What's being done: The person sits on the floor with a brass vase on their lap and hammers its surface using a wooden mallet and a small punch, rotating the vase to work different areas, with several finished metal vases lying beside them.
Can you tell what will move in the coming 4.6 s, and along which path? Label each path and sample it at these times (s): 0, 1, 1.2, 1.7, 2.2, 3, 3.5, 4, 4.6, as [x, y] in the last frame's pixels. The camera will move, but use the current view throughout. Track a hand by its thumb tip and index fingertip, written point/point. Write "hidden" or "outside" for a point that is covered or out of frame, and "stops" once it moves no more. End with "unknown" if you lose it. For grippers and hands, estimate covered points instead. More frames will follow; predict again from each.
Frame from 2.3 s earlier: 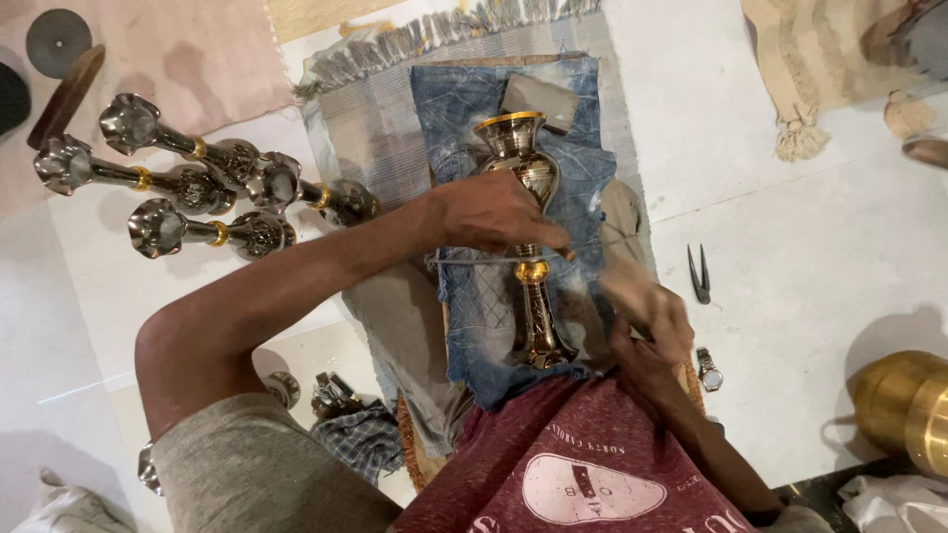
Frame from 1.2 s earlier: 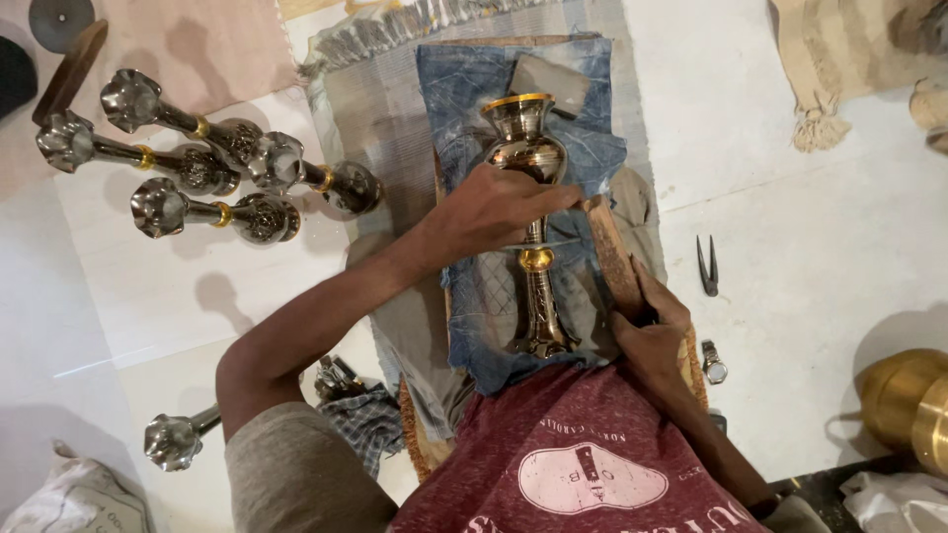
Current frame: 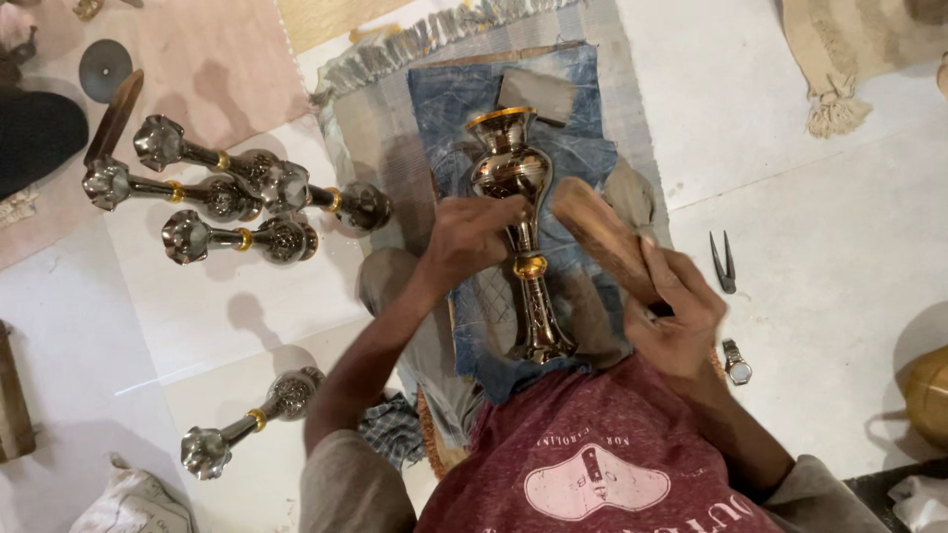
wooden mallet stick: [630, 259] [637, 224] [614, 216] [639, 249] [601, 274] [623, 283] [645, 261] [629, 266] [600, 235]
small engraving punch: [515, 207] [496, 211] [492, 212] [531, 203] [536, 216] [539, 223] [528, 211] [507, 199] hidden
left hand: [504, 217]/[526, 197] [497, 234]/[498, 218] [497, 231]/[512, 200] [501, 227]/[538, 195] [507, 217]/[551, 211] [521, 203]/[548, 219] [496, 224]/[530, 203] [489, 208]/[514, 193] [478, 217]/[475, 199]
right hand: [639, 302]/[650, 249] [643, 249]/[600, 202] [639, 258]/[619, 202] [632, 288]/[654, 227] [608, 308]/[630, 266] [611, 299]/[631, 263] [637, 297]/[665, 244] [655, 305]/[646, 249] [627, 271]/[623, 215]

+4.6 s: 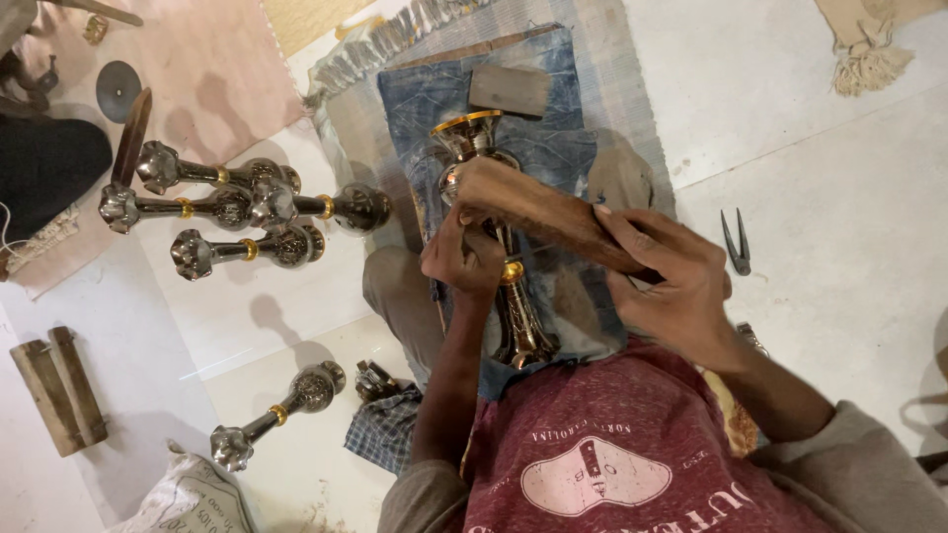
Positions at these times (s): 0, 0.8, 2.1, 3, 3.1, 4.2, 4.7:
wooden mallet stick: [585, 231] [606, 224] [616, 267] [638, 262] [640, 249] [625, 231] [610, 212]
small engraving punch: hidden hidden [516, 189] [523, 200] [515, 194] [480, 204] [476, 182]
left hand: [466, 215]/[461, 198] [485, 233]/[481, 209] [482, 196]/[532, 178] [492, 205]/[532, 195] [489, 211]/[522, 182] [480, 214]/[497, 196] [465, 197]/[465, 166]
right hand: [617, 266]/[606, 211] [622, 245]/[598, 206] [617, 301]/[631, 243] [626, 286]/[647, 243] [633, 278]/[647, 228] [649, 256]/[624, 208] [633, 255]/[614, 182]

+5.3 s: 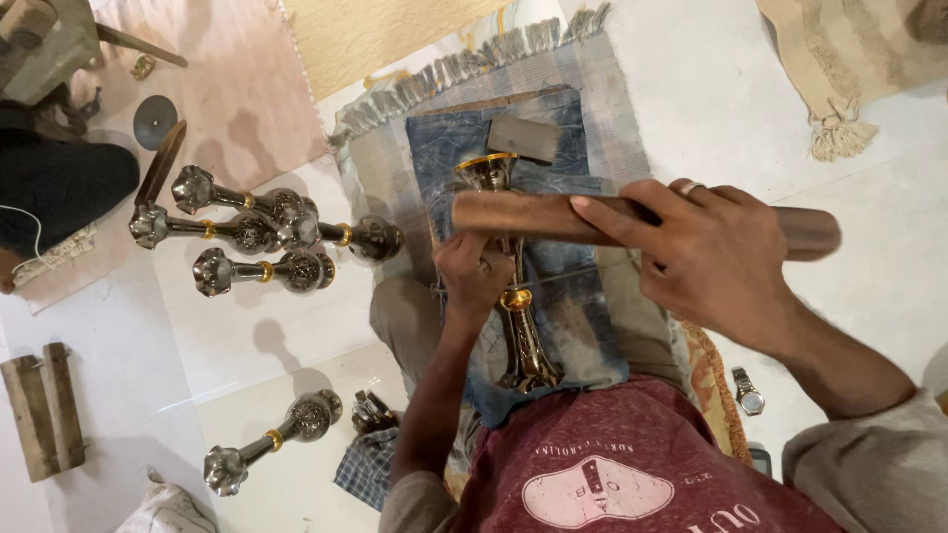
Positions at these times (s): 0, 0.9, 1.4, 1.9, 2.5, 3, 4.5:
wooden mallet stick: [640, 222] [617, 287] [641, 274] [631, 233] [639, 220] [614, 220] [632, 261]
small engraving punch: [505, 218] [535, 218] [535, 219] [509, 214] [505, 205] [502, 198] [533, 191]
left hand: [495, 245]/[497, 224] [515, 228]/[553, 211] [512, 228]/[548, 214] [497, 231]/[506, 197] [501, 237]/[513, 224] [496, 207]/[494, 186] [517, 207]/[551, 182]
right hand: [640, 244]/[592, 202] [624, 333]/[632, 274] [641, 300]/[651, 253] [660, 255]/[640, 201] [676, 246]/[606, 198] [629, 261]/[610, 192] [642, 310]/[642, 248]

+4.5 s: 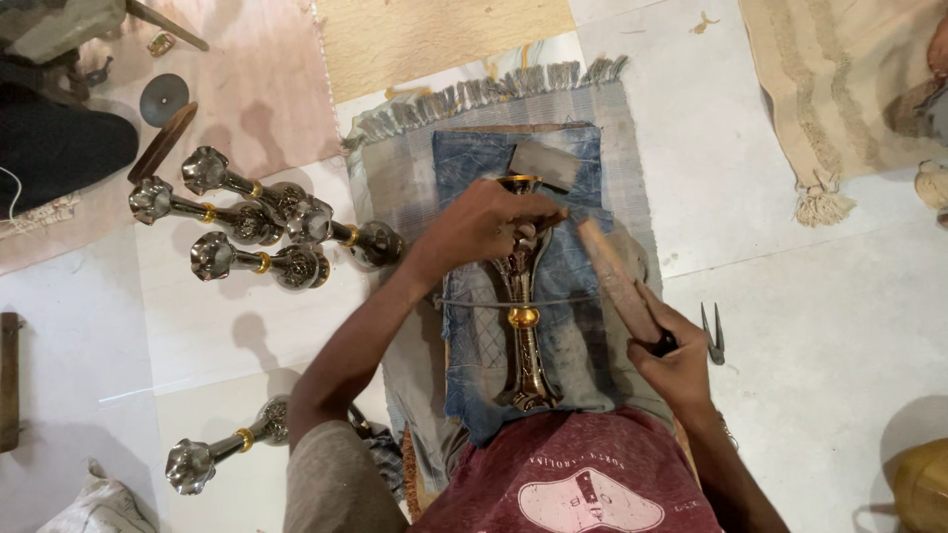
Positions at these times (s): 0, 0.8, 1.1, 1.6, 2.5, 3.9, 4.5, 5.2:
wooden mallet stick: [628, 296] [652, 266] [650, 210] [630, 198] [647, 185] [692, 201] [644, 149] [618, 155]
small engraving punch: [545, 216] [536, 218] [520, 213] [509, 220] [496, 214] [520, 212] [511, 224] [505, 216]
left hand: [527, 230]/[564, 210] [529, 229]/[559, 214] [508, 228]/[528, 206] [501, 240]/[504, 212] [499, 226]/[492, 203] [525, 208]/[538, 190] [522, 223]/[516, 205] [520, 225]/[500, 202]
right hand: [632, 344]/[639, 285] [666, 295]/[671, 235] [681, 254]/[650, 182] [663, 231]/[585, 165] [671, 213]/[594, 156] [705, 228]/[667, 172] [644, 175]/[551, 143] [645, 187]/[545, 140]

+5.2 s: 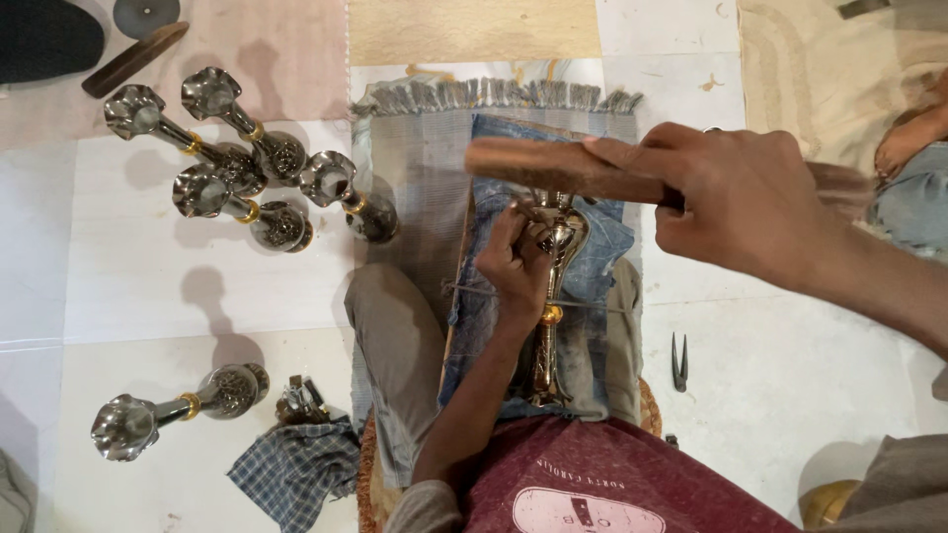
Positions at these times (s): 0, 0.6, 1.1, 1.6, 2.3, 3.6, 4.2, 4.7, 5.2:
wooden mallet stick: [667, 175] [675, 171] [693, 217] [633, 143] [646, 151] [603, 350] [540, 430] [530, 436] [638, 349]
small engraving punch: [523, 215] [531, 209] [531, 209] [522, 218] [524, 215] [477, 246] [503, 320] [486, 317] [588, 193]
left hand: [535, 226]/[522, 199] [542, 214]/[544, 190] [540, 213]/[567, 203] [529, 235]/[529, 206] [527, 224]/[526, 198] [487, 247]/[478, 232] [518, 333]/[513, 314] [497, 326]/[493, 317] [572, 208]/[602, 184]
right hand: [682, 210]/[599, 145] [699, 200]/[622, 154] [710, 245]/[669, 192] [642, 184]/[550, 128] [647, 183]/[557, 145] [591, 351]/[594, 363] [545, 430]/[551, 391] [536, 428]/[526, 405] [601, 375]/[608, 367]

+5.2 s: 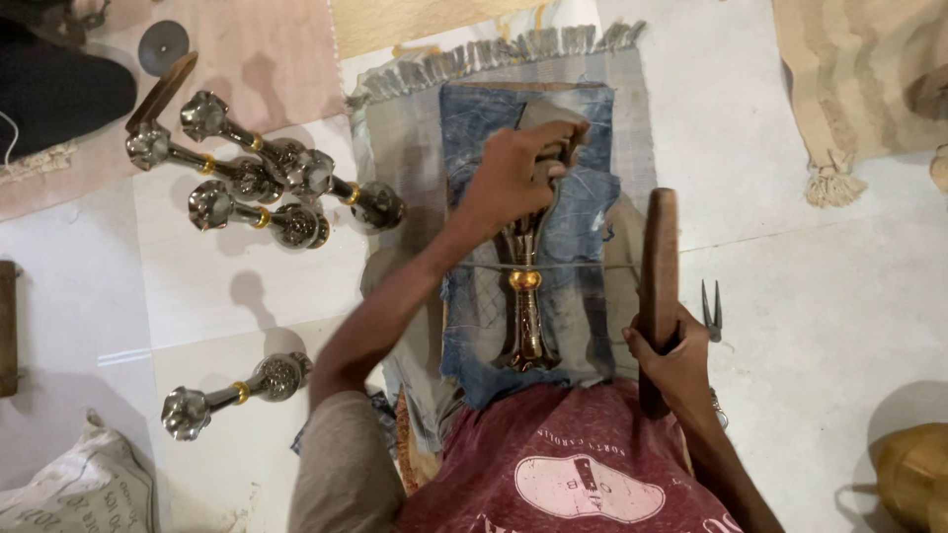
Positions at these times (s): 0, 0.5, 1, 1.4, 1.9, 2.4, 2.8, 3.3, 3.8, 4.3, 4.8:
wooden mallet stick: [658, 302] [549, 395] [646, 296] [667, 266] [651, 284] [652, 288] [662, 254] [673, 208] [682, 138] [651, 216] [689, 242]
small engraving punch: [572, 145] [567, 141] [578, 180] [590, 195] [600, 215] [591, 217] [577, 196] [533, 179] [511, 201] [553, 176] [574, 200]
left hand: [558, 164]/[585, 133] [552, 172]/[571, 148] [558, 182]/[590, 173] [570, 194]/[599, 190] [581, 197]/[613, 199] [567, 193]/[596, 201] [556, 206]/[579, 199] [534, 188]/[554, 166] [505, 193]/[515, 174] [537, 195]/[563, 160] [553, 210]/[582, 192]
right hand: [620, 333]/[629, 324] [555, 371]/[541, 350] [623, 329]/[626, 310] [644, 302]/[672, 253] [638, 317]/[672, 274] [647, 312]/[684, 275] [662, 293]/[684, 236] [685, 248]/[670, 169] [682, 166]/[615, 117] [643, 258]/[649, 187] [675, 275]/[691, 218]

